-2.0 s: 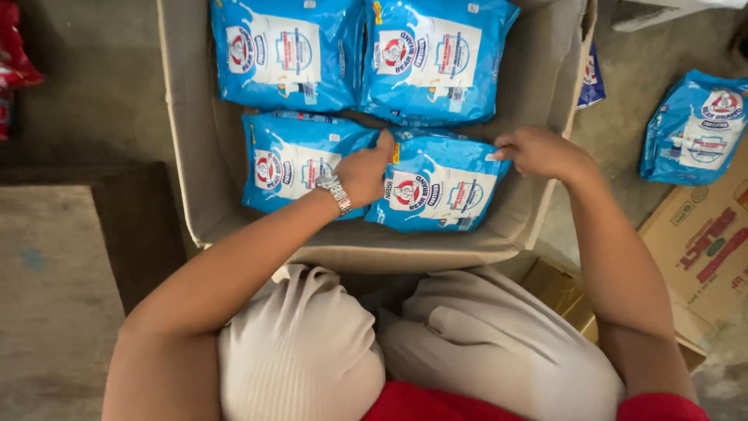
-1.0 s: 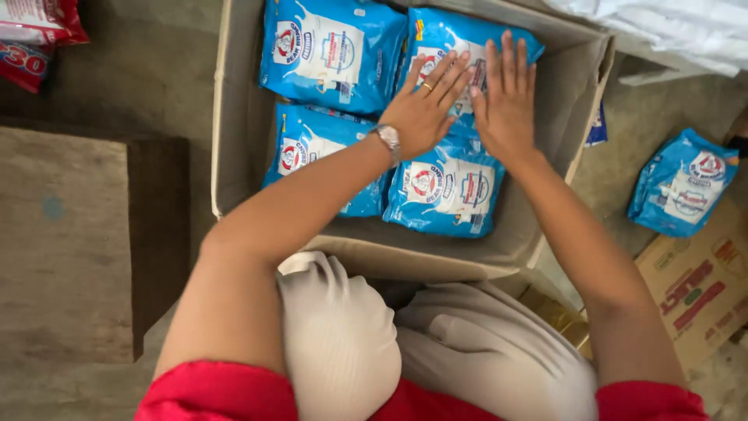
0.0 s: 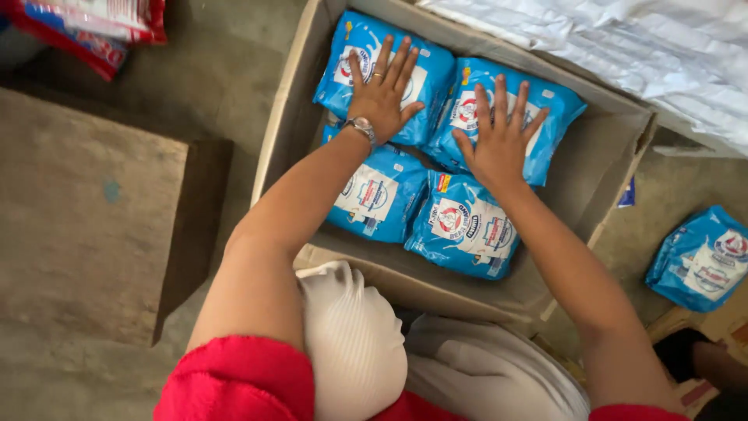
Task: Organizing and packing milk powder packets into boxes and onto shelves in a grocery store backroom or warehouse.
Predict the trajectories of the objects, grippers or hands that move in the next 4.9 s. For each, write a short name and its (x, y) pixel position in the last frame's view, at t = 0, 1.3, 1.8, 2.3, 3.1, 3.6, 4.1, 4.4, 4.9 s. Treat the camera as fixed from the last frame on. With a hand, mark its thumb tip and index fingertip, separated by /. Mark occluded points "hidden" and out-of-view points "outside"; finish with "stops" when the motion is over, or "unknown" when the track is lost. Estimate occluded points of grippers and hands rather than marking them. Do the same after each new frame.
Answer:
large light blue Bear Brand milk packet: (705, 260) (705, 260) (691, 218) (599, 195) (369, 136) (351, 74) (346, 91) stops
left hand: (422, 105)/(413, 48) (447, 209)/(463, 170) (433, 213)/(451, 184) (452, 158)/(469, 147) (328, 119)/(322, 103) (318, 55)/(279, 24) (347, 92)/(339, 48) (347, 94)/(336, 50) (388, 111)/(380, 52)
right hand: (452, 129)/(479, 85) (611, 248)/(597, 247) (637, 246)/(626, 249) unknown

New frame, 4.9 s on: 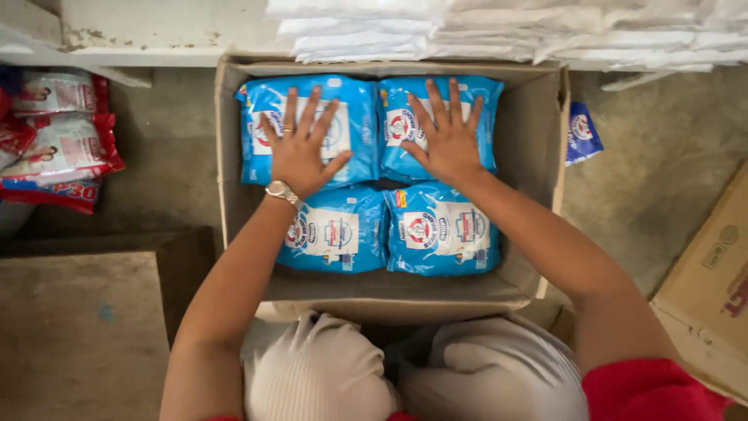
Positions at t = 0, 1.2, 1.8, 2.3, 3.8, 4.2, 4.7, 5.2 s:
dark blue Adult Plus milk packet: (582, 132) (591, 182) (466, 252) (428, 243) (437, 256) (445, 236) (514, 243) (503, 264)
left hand: (354, 156)/(337, 104) (440, 221)/(450, 175) (421, 225)/(420, 204) (385, 237)/(380, 234) (405, 226)/(402, 206) (426, 254)/(423, 229) (434, 255)/(436, 234) (454, 241)/(440, 194)
right hand: (401, 146)/(412, 98) (608, 184)/(611, 186) (498, 209)/(498, 208) (402, 278)/(396, 234) (448, 256)/(445, 225) (463, 231)/(461, 212) (532, 238)/(534, 219) (530, 241)/(532, 211)

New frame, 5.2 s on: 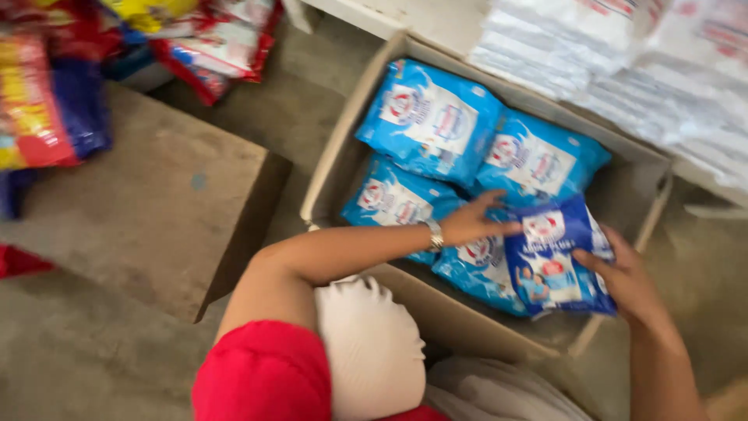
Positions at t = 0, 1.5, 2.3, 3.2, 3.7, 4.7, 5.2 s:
dark blue Adult Plus milk packet: (559, 257) (564, 179) (371, 182) (401, 214) (399, 199) (373, 227) (373, 227)
large light blue Bear Brand milk packet: hidden hidden hidden hidden hidden outside (104, 1)
left hand: (511, 232)/(499, 194) (478, 234)/(484, 207) (356, 163)/(347, 154) (367, 215)/(351, 173) (378, 205)/(376, 199) (181, 52)/(186, 54) (132, 14)/(146, 26)
right hand: (581, 251)/(587, 227) (582, 187)/(589, 146) (413, 167)/(422, 146) (415, 198)/(409, 188) (376, 231)/(365, 192) (394, 233)/(386, 199) (380, 221)/(367, 195)

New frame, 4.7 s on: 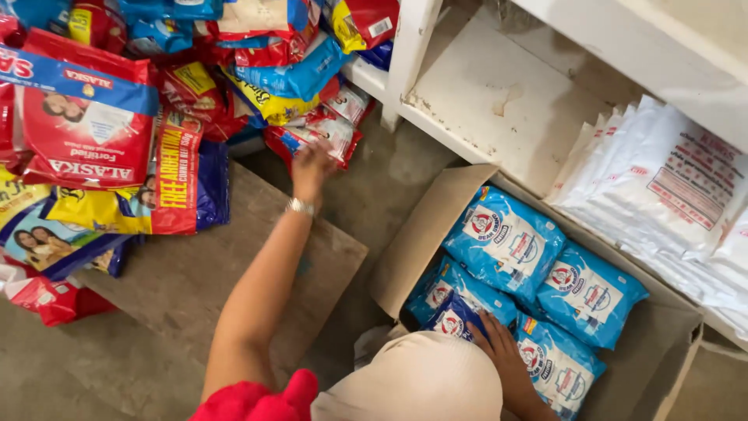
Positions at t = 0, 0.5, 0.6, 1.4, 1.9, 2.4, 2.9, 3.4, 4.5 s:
large light blue Bear Brand milk packet: (292, 70) (273, 89) (271, 91) (340, 228) (507, 335) (501, 312) (550, 357) (551, 395) outside
left hand: (327, 149)/(328, 149) (286, 100)/(290, 109) (282, 109)/(284, 120) (331, 186)/(337, 205) (518, 397)/(517, 396) (458, 272)/(450, 248) (477, 321)/(478, 313) (504, 364)/(508, 349) (458, 341)/(467, 315)
right hand: (473, 357)/(472, 323) (471, 348)/(465, 321) (481, 349)/(469, 322) (469, 353)/(451, 341) (576, 316)/(532, 293) (553, 309)/(549, 299) (605, 339)/(595, 319) (583, 382)/(611, 364) (489, 403)/(495, 359)

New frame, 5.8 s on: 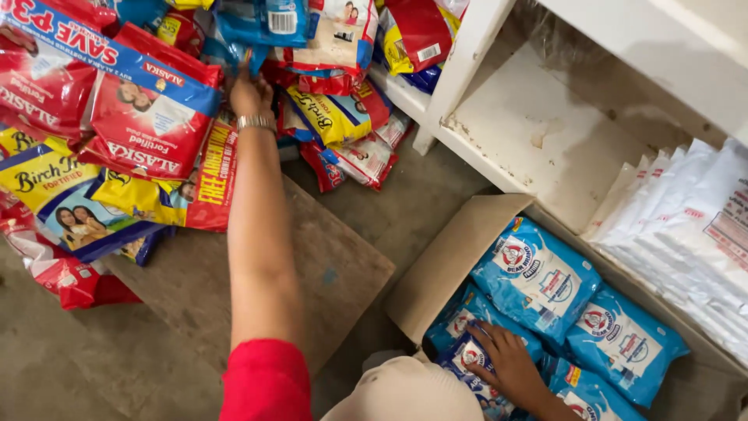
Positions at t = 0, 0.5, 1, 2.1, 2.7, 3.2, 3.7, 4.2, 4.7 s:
small light blue Bear Brand milk packet: (234, 50) (320, 154) (405, 258) (538, 325) (531, 330) (515, 327) stops
left hand: (242, 55)/(250, 64) (302, 140)/(314, 144) (370, 235)/(393, 220) (463, 348)/(466, 332) (513, 320)/(533, 293) (509, 315)/(523, 281) (509, 316)/(522, 280) (384, 179)/(389, 172) (329, 143)/(327, 136)
right hand: (467, 364)/(471, 325) (470, 369)/(472, 329) (484, 370)/(481, 330) (570, 331)/(563, 318) (538, 327)/(539, 313) (525, 331)/(565, 307) (492, 344)/(515, 306) (460, 380)/(455, 345) (456, 386)/(451, 351)

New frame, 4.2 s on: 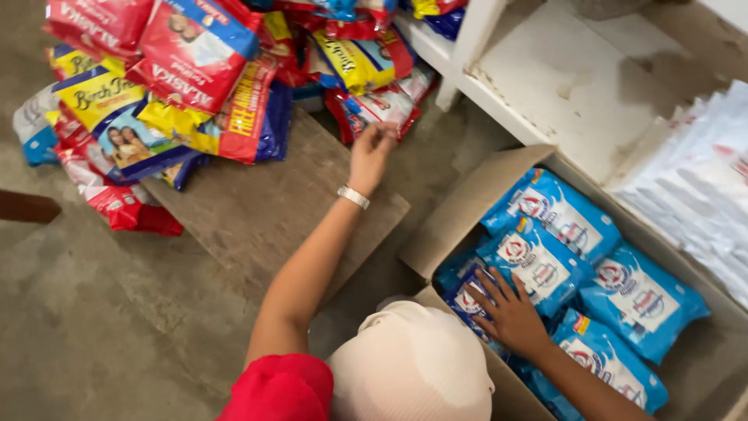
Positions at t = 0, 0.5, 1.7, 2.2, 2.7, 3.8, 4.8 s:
small light blue Bear Brand milk packet: (333, 7) (333, 7) (300, 55) (469, 176) (595, 222) (584, 231) (581, 224)
left hand: (393, 135)/(397, 129) (341, 110)/(339, 105) (268, 77)/(278, 73) (442, 173)/(439, 188) (532, 210)/(520, 186) (527, 224)/(531, 210) (548, 211)/(539, 200)
right hand: (473, 318)/(467, 286) (470, 324)/(463, 291) (464, 334)/(455, 301) (490, 261)/(520, 217) (599, 226)/(604, 218) (627, 234)/(617, 235) (577, 232)/(566, 221)

